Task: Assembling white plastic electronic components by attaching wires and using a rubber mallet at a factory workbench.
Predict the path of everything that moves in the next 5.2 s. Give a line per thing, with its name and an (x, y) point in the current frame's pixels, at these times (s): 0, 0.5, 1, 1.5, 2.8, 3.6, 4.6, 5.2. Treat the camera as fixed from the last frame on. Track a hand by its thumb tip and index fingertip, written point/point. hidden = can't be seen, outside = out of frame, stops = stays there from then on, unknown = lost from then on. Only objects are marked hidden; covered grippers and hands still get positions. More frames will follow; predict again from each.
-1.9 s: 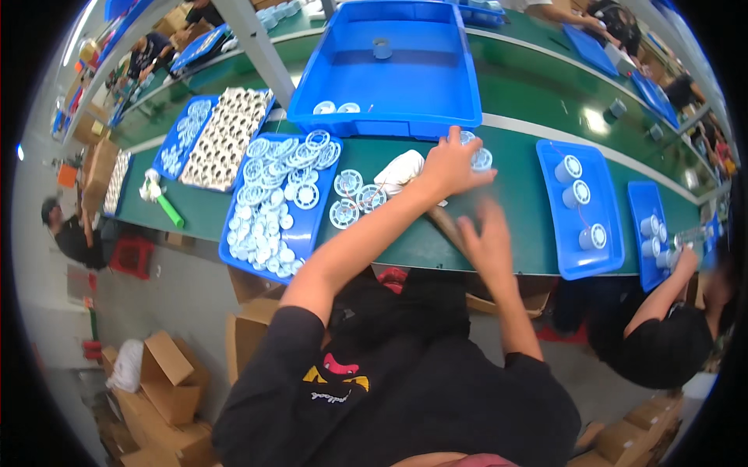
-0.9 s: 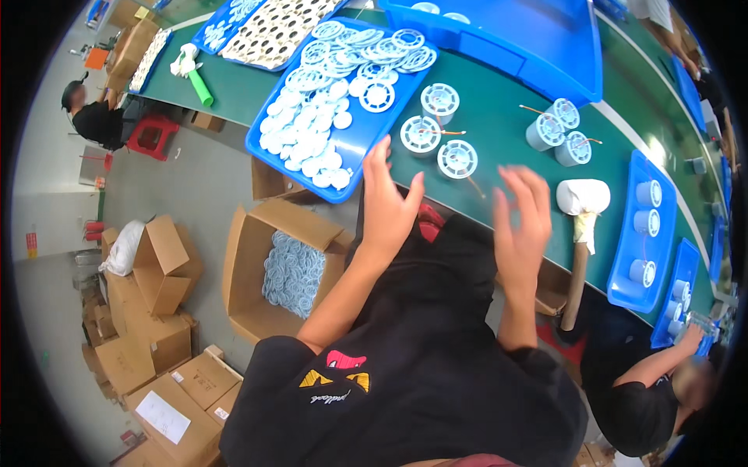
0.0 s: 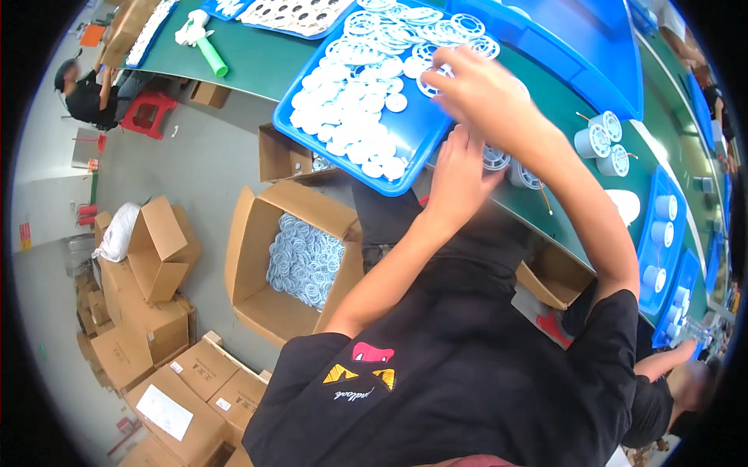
white cylindrical component with wire: (493, 155) (499, 152) (494, 153) (492, 155) (487, 169) (520, 188) (524, 177) (527, 176)
white cylindrical component with wire: (525, 175) (525, 175) (525, 175) (525, 175) (525, 175) (545, 169) (562, 128) (562, 128)
white spoked plastic ring: (434, 81) (434, 81) (434, 81) (434, 81) (560, 172) (552, 195) (526, 175) (528, 176)
small white round cap: hidden hidden (505, 154) hidden (482, 170) (520, 189) (525, 176) (529, 177)
left hand: (502, 168)/(488, 122) (505, 172)/(490, 120) (501, 177)/(483, 134) (498, 179)/(486, 133) (491, 192)/(473, 150) (524, 210)/(509, 168) (511, 194)/(516, 151) (516, 196)/(518, 152)
right hand: (442, 96)/(431, 82) (453, 83)/(461, 78) (513, 148)/(518, 144) (494, 151)/(500, 140) (551, 187)/(563, 160) (550, 205)/(560, 179) (515, 199)/(532, 159) (518, 193)/(536, 154)

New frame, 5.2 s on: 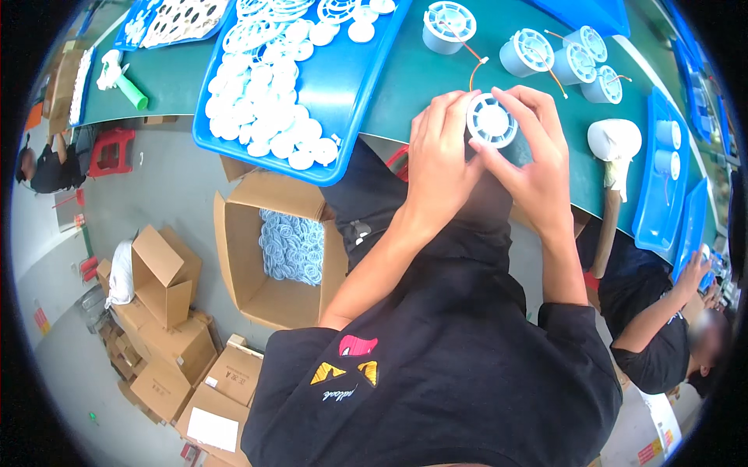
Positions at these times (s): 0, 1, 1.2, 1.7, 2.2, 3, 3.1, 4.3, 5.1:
mallet with white wrapped head: (615, 166) (615, 155) (615, 152) (618, 191) (615, 179) (624, 165) (621, 155) (605, 160) (605, 160)
white cylindrical component with wire: (490, 123) (548, 142) (551, 139) (554, 135) (558, 136) (565, 142) (562, 140) (622, 150) (622, 150)
white cylindrical component with wire: (448, 27) (448, 27) (448, 27) (448, 27) (448, 27) (448, 27) (448, 27) (461, 85) (472, 108)
white spoked plastic ring: (492, 120) (549, 139) (552, 136) (557, 135) (560, 135) (567, 141) (564, 140) hidden hidden
small white round cap: (494, 120) (549, 139) (552, 136) (558, 134) (561, 135) (567, 140) (565, 139) hidden hidden
left hand: (484, 145)/(474, 94) (549, 167)/(541, 111) (551, 166)/(545, 110) (555, 171)/(548, 93) (554, 164)/(555, 93) (563, 170)/(562, 102) (560, 169)/(559, 103) (477, 109)/(422, 45) (480, 129)/(463, 76)
right hand: (483, 145)/(496, 92) (598, 153)/(630, 148) (594, 153)/(636, 146) (622, 186)/(596, 190) (605, 185)/(593, 194) (618, 164)/(605, 166) (620, 153)/(604, 160) (455, 129)/(477, 119) (413, 36)/(434, 34)

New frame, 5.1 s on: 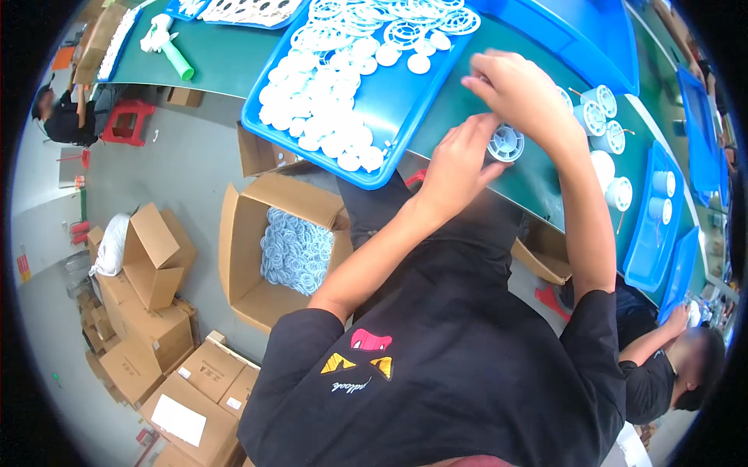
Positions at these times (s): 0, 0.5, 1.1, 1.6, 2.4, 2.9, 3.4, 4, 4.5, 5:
white spoked plastic ring: hidden hidden hidden hidden (526, 166) (495, 139) (494, 141) (494, 138) (496, 138) (527, 150)
small white round cap: hidden hidden (508, 137) (511, 137) (484, 140) (488, 139) (491, 141) (491, 138) (496, 136) (497, 136)
left hand: (505, 163)/(499, 116) (510, 165)/(499, 116) (504, 164)/(497, 117) (510, 163)/(498, 117) (505, 152)/(482, 117) (491, 166)/(479, 116) (489, 164)/(479, 118) (491, 163)/(480, 117) stops
right hand: (465, 74)/(481, 75) (449, 35)/(454, 27) (510, 134)/(518, 103) (415, 29)/(412, 20) (512, 177)/(534, 151) (484, 158)/(506, 118) (484, 159)/(501, 119) (477, 155)/(503, 119) (479, 152)/(508, 120) (502, 156)/(527, 126)

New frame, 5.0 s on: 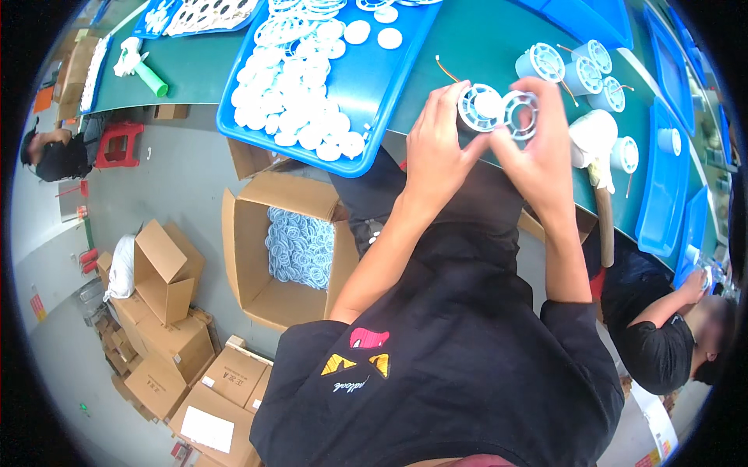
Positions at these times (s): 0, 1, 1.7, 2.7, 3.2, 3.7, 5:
white spoked plastic ring: (519, 116) (493, 220) (451, 233) hidden hidden hidden hidden
white spoked plastic ring: hidden hidden hidden hidden (433, 62) (513, 141) (485, 122)
small white round cap: (486, 105) (441, 228) hidden hidden hidden hidden hidden
small white round cap: (389, 39) (389, 39) (389, 39) (393, 37) (435, 70) (481, 112) (486, 121)
left hand: (488, 134)/(466, 84) (502, 130)/(472, 84) (504, 135)/(473, 87) (488, 140)/(460, 100) (495, 138)/(466, 93) (486, 139)/(462, 93) (487, 144)/(466, 102)
right hand: (492, 126)/(516, 90) (492, 175)/(490, 175) (420, 207)/(413, 191) (399, 39)/(399, 19) (402, 34)/(402, 29) (488, 107)/(488, 100) (472, 141)/(492, 99)

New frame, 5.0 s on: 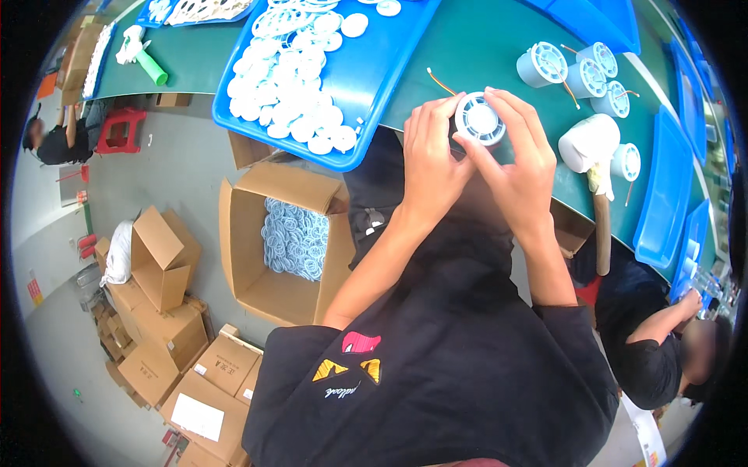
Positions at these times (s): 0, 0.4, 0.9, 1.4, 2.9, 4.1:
mallet with white wrapped head: (596, 167) (596, 167) (596, 167) (605, 170) (577, 101) (576, 161)
white cylindrical component with wire: (478, 120) (477, 118) (480, 117) (482, 115) (504, 110) (602, 152)
white spoked plastic ring: (480, 119) (478, 115) (481, 115) (486, 113) (510, 109) (603, 151)
small white round cap: (482, 118) (479, 114) (481, 114) (486, 112) (510, 109) (603, 151)
left hand: (483, 142)/(462, 98) (488, 139)/(460, 94) (498, 143)/(459, 92) (497, 143)/(470, 87) (505, 147)/(480, 59) (528, 94)/(509, 25)
right hand: (466, 138)/(489, 96) (462, 132)/(488, 91) (488, 141)/(512, 104) (588, 194)/(591, 189) (601, 129)/(589, 138) (562, 188)/(585, 166)

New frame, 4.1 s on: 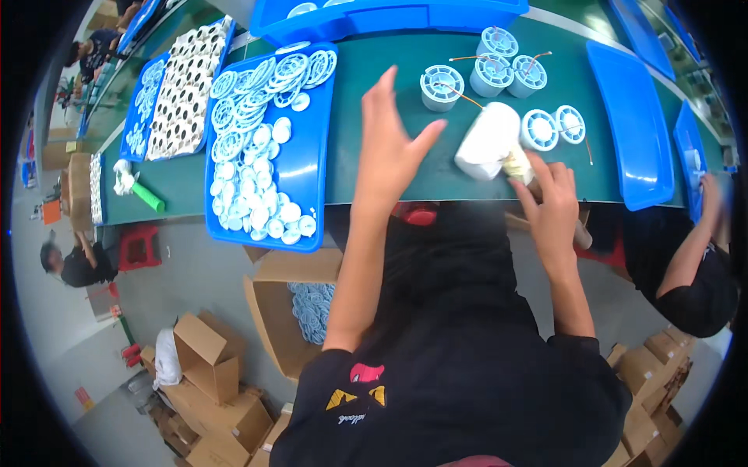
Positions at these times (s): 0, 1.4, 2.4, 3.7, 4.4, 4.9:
mallet with white wrapped head: (508, 158) (481, 164) (481, 164) (481, 164) (481, 164) (440, 148)
white cylindrical component with wire: (442, 89) (420, 159) (407, 158) (401, 156) (401, 157) (393, 154)
white spoked plastic ring: hidden hidden (311, 73) (395, 157) (402, 154) (394, 153)
small white round cap: hidden (282, 135) (412, 160) (404, 151) (401, 154) (394, 152)
left hand: (439, 121)/(394, 70) (427, 177)/(402, 149) (422, 179)/(389, 142) (410, 177)/(384, 142) (424, 168)/(378, 136) (412, 178)/(379, 129)
right hand: (517, 185)/(528, 154) (294, 136)/(276, 129) (319, 91)/(318, 78) (406, 178)/(382, 137) (511, 174)/(530, 133) (445, 146)/(457, 149)

